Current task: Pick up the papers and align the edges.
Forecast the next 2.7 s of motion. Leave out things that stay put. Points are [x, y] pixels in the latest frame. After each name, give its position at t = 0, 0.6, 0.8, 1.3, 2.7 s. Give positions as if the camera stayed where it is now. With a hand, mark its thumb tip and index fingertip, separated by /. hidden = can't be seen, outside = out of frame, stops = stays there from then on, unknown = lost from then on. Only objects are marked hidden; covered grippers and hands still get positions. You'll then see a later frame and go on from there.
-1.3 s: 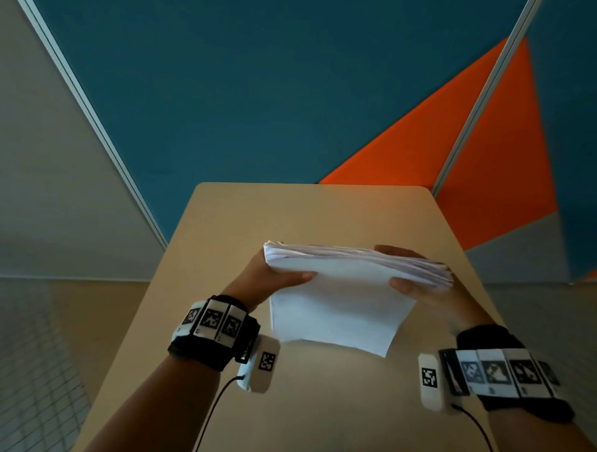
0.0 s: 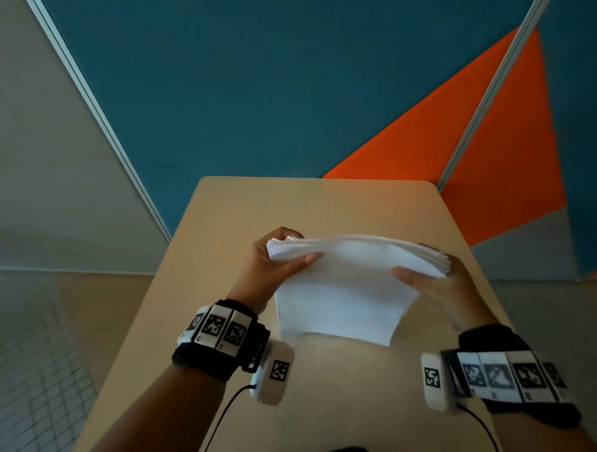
stack of white papers: [347, 287] [345, 278] [333, 280] [325, 292] [323, 294]
left hand: [319, 262]/[305, 249] [295, 297]/[289, 284] [289, 292]/[285, 288] [285, 298]/[273, 296] [302, 351]/[265, 308]
right hand: [394, 271]/[396, 249] [371, 317]/[374, 307] [368, 295]/[373, 288] [357, 293]/[370, 291] [351, 347]/[379, 292]

